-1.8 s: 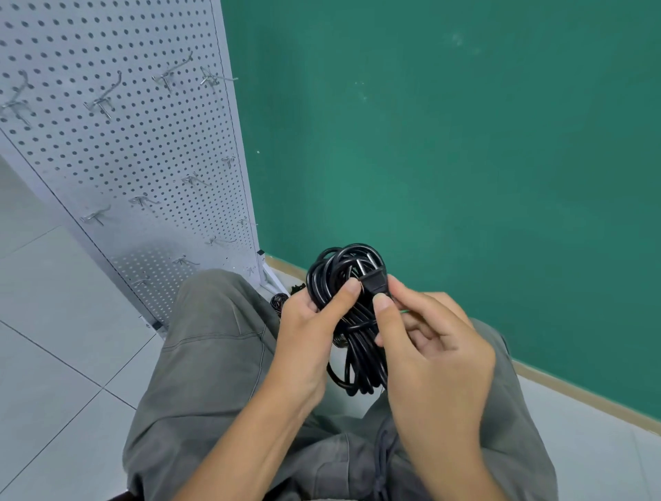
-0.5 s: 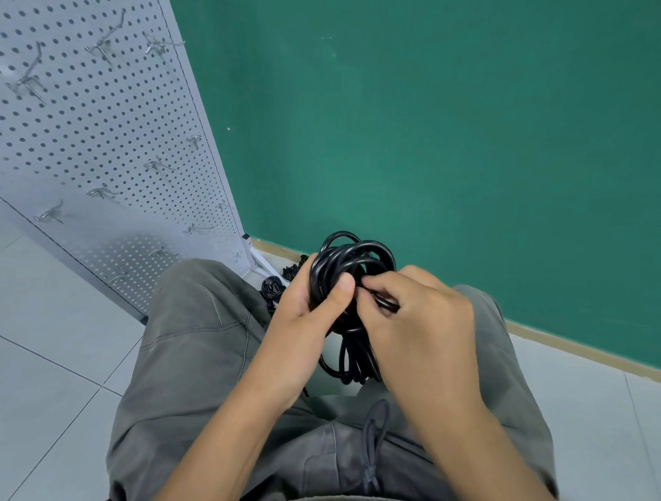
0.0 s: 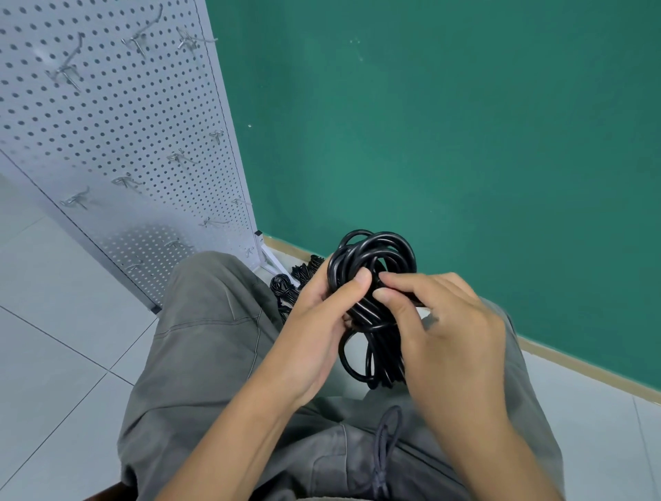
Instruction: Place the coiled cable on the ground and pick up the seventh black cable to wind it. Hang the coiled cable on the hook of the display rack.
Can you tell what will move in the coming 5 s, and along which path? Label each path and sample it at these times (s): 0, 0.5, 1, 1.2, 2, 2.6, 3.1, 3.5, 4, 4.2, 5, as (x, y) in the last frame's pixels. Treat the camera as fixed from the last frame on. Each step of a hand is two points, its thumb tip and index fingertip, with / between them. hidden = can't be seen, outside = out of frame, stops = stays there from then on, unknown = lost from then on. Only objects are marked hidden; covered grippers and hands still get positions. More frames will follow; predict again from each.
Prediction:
coiled black power cable: (374, 308) (369, 292) (365, 281) (364, 263) (390, 247) (379, 257) (387, 267) (385, 269) (383, 244) (382, 225) (342, 152)
coiled black power cable: hidden hidden (332, 283) (332, 283) (332, 283) (332, 283) (352, 265) (355, 269) (348, 202) (346, 163) (133, 33)
left hand: (369, 276)/(378, 262) (354, 265)/(367, 245) (336, 231)/(340, 208) (327, 212)/(333, 196) (339, 237)/(337, 232) (347, 296)/(343, 297) (357, 311)/(335, 302) (358, 308)/(348, 313) (351, 261)/(338, 266) (346, 236)/(332, 239) (238, 124)/(235, 127)
right hand: (383, 290)/(380, 279) (354, 296)/(398, 249) (354, 264)/(346, 261) (356, 251)/(346, 254) (377, 234)/(376, 231) (372, 249)/(372, 250) (380, 259)/(379, 262) (379, 259)/(380, 266) (380, 229)/(374, 240) (378, 203)/(373, 214) (337, 97)/(321, 127)

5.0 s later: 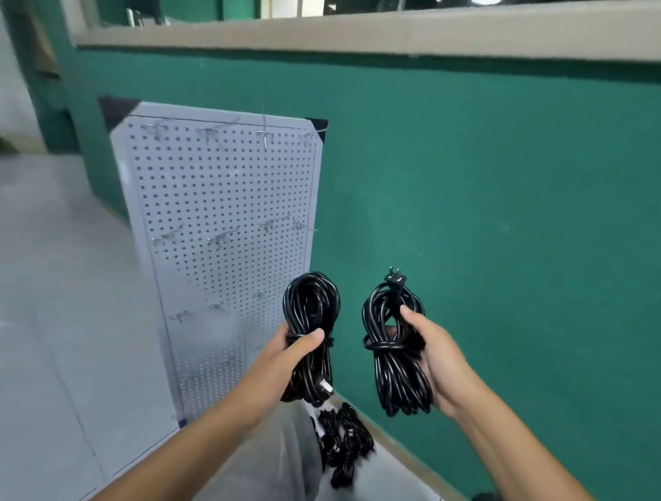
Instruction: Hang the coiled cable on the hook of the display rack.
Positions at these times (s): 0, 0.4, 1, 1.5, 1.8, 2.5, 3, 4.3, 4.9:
coiled black power cable: (396, 346) (323, 346) (266, 304) (263, 302) (267, 298) (267, 300) (265, 298) (270, 244) (246, 124)
coiled black power cable: (310, 339) (125, 370) (106, 163) (149, 125) (159, 136) (167, 139) (165, 135) (160, 146) (160, 146)
left hand: (326, 326)/(318, 310) (181, 330)/(185, 295) (125, 158)/(107, 142) (162, 120)/(128, 91) (171, 129)/(138, 103) (181, 124)/(150, 106) (179, 123)/(142, 102) (256, 237)/(249, 232) (239, 125)/(238, 130)
right hand: (399, 308)/(382, 319) (325, 295)/(310, 303) (270, 250)/(259, 264) (265, 253)/(255, 267) (269, 248)/(260, 261) (269, 249)/(260, 264) (268, 247)/(259, 261) (282, 197)/(270, 208) (327, 241)/(312, 242)

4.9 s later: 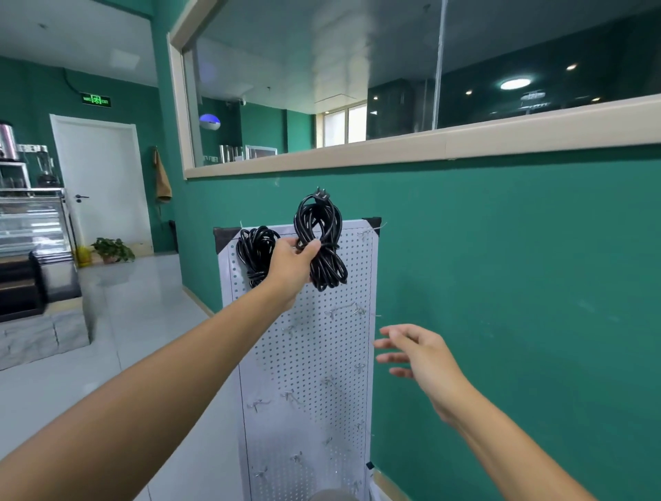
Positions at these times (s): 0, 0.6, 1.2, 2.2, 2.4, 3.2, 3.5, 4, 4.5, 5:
coiled black power cable: (321, 241) (307, 248) (298, 259) stops
left hand: (315, 241)/(314, 244) (301, 245)/(296, 263) (315, 301)/(303, 297) outside outside outside outside outside outside outside
right hand: (395, 333)/(381, 334) (405, 349)/(394, 352) (409, 361)/(403, 364) outside outside outside outside outside outside outside

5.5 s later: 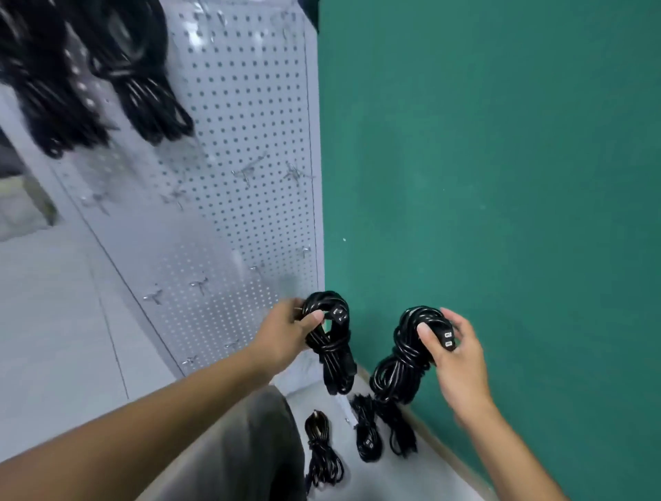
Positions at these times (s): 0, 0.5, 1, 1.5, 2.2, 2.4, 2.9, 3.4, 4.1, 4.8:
coiled black power cable: (330, 341) (262, 180) outside (326, 11) (302, 49) (305, 29) (301, 34) stops
coiled black cable with round plug: (412, 353) (369, 293) (393, 134) (402, 105) (393, 118) (381, 126) (286, 149) (187, 218) (117, 257) (99, 249)
left hand: (316, 312)/(318, 313) (226, 116)/(234, 126) outside outside outside outside (238, 222)/(273, 246) (122, 215)/(148, 225) (73, 282)/(111, 291) (87, 300)/(107, 290)
right hand: (418, 328)/(432, 312) (365, 265)/(383, 240) (388, 111)/(410, 68) (390, 88)/(413, 42) (383, 99)/(405, 60) (376, 103)/(397, 69) (332, 124)/(348, 110) (231, 264)/(257, 220) (166, 241)/(192, 229) (126, 240)/(130, 196)

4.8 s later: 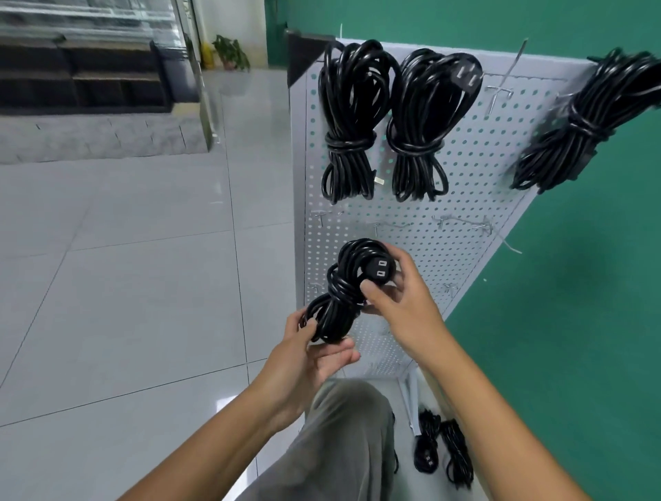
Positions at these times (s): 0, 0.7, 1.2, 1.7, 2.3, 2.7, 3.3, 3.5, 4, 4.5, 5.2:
coiled black cable with round plug: (346, 290) (392, 275) (401, 257) (393, 265) (389, 250) (385, 259) (385, 251) (374, 253) stops
left hand: (317, 316)/(326, 308) (391, 251)/(383, 241) (397, 223)/(394, 223) (394, 231)/(391, 229) (391, 210)/(381, 216) (379, 233)/(377, 235) (382, 222)/(374, 232) (376, 231)/(367, 233) (419, 305)/(416, 299) (451, 399)/(448, 394) (395, 436)/(375, 427)
right hand: (361, 284)/(372, 247) (415, 258)/(422, 241) (431, 238)/(432, 221) (424, 245)/(430, 234) (420, 224)/(416, 212) (415, 240)/(413, 223) (418, 222)/(412, 222) (410, 241)/(403, 237) (447, 294)/(447, 279) (486, 426)/(489, 412) (446, 447)/(458, 442)

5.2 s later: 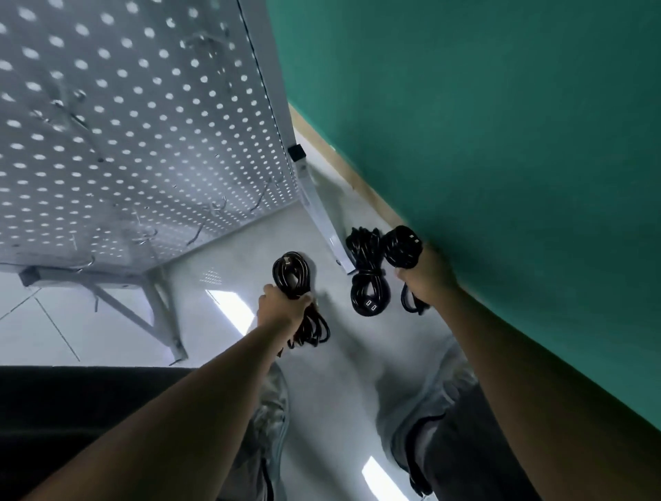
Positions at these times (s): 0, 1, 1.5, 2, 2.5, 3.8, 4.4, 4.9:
coiled black power cable: (299, 300) (347, 288) hidden hidden hidden hidden hidden hidden
coiled black cable with round plug: (408, 267) (484, 284) hidden hidden hidden hidden hidden hidden
left hand: (312, 294)/(280, 292) (367, 279)/(327, 265) unknown
right hand: (393, 272)/(411, 254) (439, 280)/(473, 249) unknown

